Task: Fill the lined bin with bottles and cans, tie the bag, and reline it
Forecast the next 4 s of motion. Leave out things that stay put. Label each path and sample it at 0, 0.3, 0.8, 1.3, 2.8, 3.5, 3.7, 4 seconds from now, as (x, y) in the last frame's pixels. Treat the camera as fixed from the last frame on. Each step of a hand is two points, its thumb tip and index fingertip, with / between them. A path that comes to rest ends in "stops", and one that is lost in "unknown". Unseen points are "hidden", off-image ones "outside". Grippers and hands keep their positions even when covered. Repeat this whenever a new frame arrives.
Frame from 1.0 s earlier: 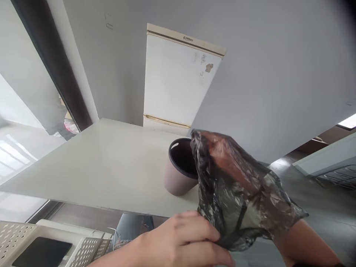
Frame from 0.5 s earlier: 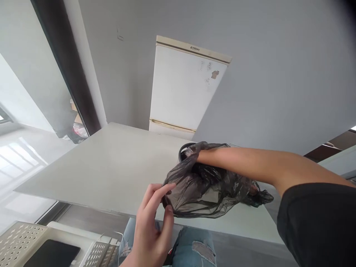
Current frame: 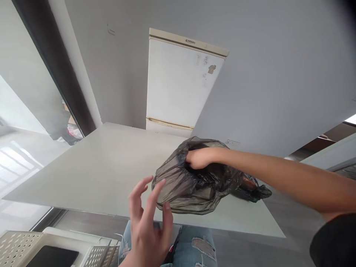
small pink waste bin: (191, 170) (192, 170) (194, 170) (193, 171) (188, 154) (220, 145) (223, 146) (226, 144)
black plastic bin liner: (195, 178) (196, 175) (197, 172) (200, 175) (185, 153) (223, 139) (226, 140) (229, 140)
left hand: (164, 200)/(167, 179) (183, 179)/(178, 155) (173, 156)/(177, 168) (177, 176)/(168, 159) (159, 155)/(149, 164) stops
right hand: (184, 156)/(187, 155) (213, 146)/(204, 140) (211, 134)/(197, 143) (246, 174)/(235, 158) (192, 160)/(195, 156) (224, 135)/(225, 130) (228, 137)/(229, 131) (219, 145)/(218, 144)

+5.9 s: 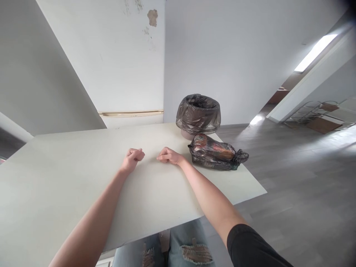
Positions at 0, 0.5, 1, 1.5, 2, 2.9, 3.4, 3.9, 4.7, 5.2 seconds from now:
crumpled black garbage bag: (215, 153) (215, 153) (215, 153) (215, 153) (215, 153) (215, 153) (214, 153) (160, 151) (147, 144) (150, 143)
left hand: (141, 144)/(131, 152) (144, 144)/(142, 148) (152, 151)/(153, 149) (151, 151)/(153, 150) (151, 152)/(152, 150) (145, 152)/(138, 151) (150, 152)/(140, 154) (149, 148)/(149, 150) (130, 137)/(134, 143) (142, 143)/(142, 140)
right hand: (158, 154)/(169, 154) (156, 155)/(168, 154) (156, 154)/(151, 152) (156, 154)/(151, 152) (156, 154)/(150, 152) (152, 160)/(150, 163) (247, 149)/(245, 145) (172, 152)/(174, 150) (157, 155)/(158, 157) (159, 145)/(162, 148)

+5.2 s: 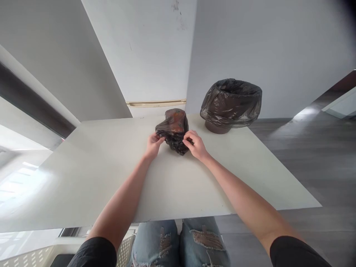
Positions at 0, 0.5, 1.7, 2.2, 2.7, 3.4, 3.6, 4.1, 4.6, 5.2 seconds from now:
crumpled black garbage bag: (174, 131) (174, 139) (171, 136) (168, 137) (174, 138) (179, 137) (179, 137) (179, 137) (179, 137) (183, 130)
orange soda can: hidden (173, 142) (175, 141) (174, 145) (176, 139) (163, 137) (149, 130) (125, 136) (119, 136) (121, 138)
clear bottle with teal cap: hidden hidden hidden hidden hidden hidden hidden (177, 148) (173, 150) (186, 140)
right hand: (184, 134)/(186, 137) (204, 123)/(205, 124) (188, 138)/(174, 132) (181, 144)/(170, 138) (179, 141)/(180, 130) (173, 145)/(172, 133) (174, 145)/(172, 140) (185, 140)/(179, 142) (181, 146)/(171, 145) (200, 129)/(194, 122)

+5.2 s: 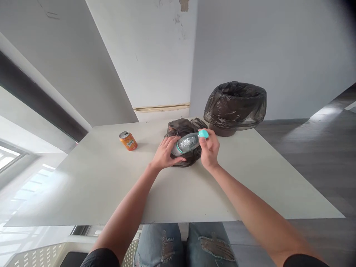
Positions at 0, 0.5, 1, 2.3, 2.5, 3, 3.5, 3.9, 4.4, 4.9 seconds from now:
crumpled black garbage bag: (184, 133) (178, 139) (176, 142) (181, 144) (180, 143) (178, 137) (181, 147) stops
clear bottle with teal cap: (188, 143) (144, 131) (86, 140) (102, 138) stops
clear bottle with teal cap: hidden hidden hidden (191, 143) (191, 141) (187, 142) (171, 142) (85, 155) (82, 161) (79, 166)
left hand: (187, 155)/(182, 133) (156, 134)/(138, 121) (105, 133)/(84, 134) (112, 132)/(105, 130) (137, 132)/(138, 129) (185, 143)/(182, 132) (180, 147)/(168, 128) (101, 144)/(82, 147) unknown
right hand: (202, 132)/(197, 125) (182, 143)/(182, 145) (190, 141)/(185, 132) (192, 140)/(196, 134) (191, 137)/(194, 133) (194, 137)/(194, 132) (191, 144)/(190, 147) (192, 143)/(192, 129) (191, 142)/(193, 125) (186, 142)/(185, 129)

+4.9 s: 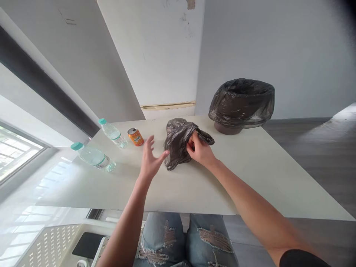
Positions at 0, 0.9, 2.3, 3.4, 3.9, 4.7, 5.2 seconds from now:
crumpled black garbage bag: (183, 142) (182, 150) (198, 155) (185, 160) (184, 162) (193, 144) (186, 143)
orange soda can: hidden (182, 143) (143, 154) (127, 156) stops
left hand: (166, 144)/(153, 129) (175, 128)/(173, 133) (178, 143)/(176, 143) (179, 138)/(179, 138) (175, 136)/(175, 128) (172, 130)/(171, 127) (154, 130)/(151, 125)
right hand: (189, 138)/(189, 126) (185, 141)/(186, 133) (140, 156)/(146, 137) (168, 129)/(171, 132) (204, 149)/(207, 151) (215, 120)/(214, 125) (215, 124)/(216, 123)

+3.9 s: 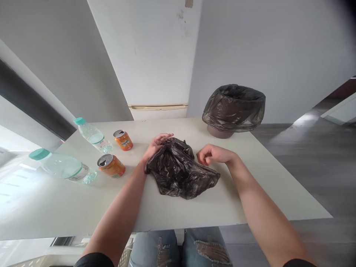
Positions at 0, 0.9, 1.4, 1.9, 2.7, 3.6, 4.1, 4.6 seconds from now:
crumpled black garbage bag: (180, 170) (188, 150) (181, 148) (182, 149) (180, 174) (162, 181) (170, 179) (178, 183)
left hand: (169, 141)/(169, 132) (166, 134)/(164, 131) (145, 134)/(142, 129) (173, 155)/(171, 157) (165, 211)/(167, 204) (146, 186)/(151, 182) (126, 186)/(132, 178) (161, 159)/(170, 153)
right hand: (204, 156)/(204, 158) (211, 124)/(209, 130) (210, 128)/(210, 127) (209, 126)/(209, 128) (207, 126)/(205, 128) (194, 142)/(193, 139) (202, 132)/(202, 129) (209, 136)/(207, 133)

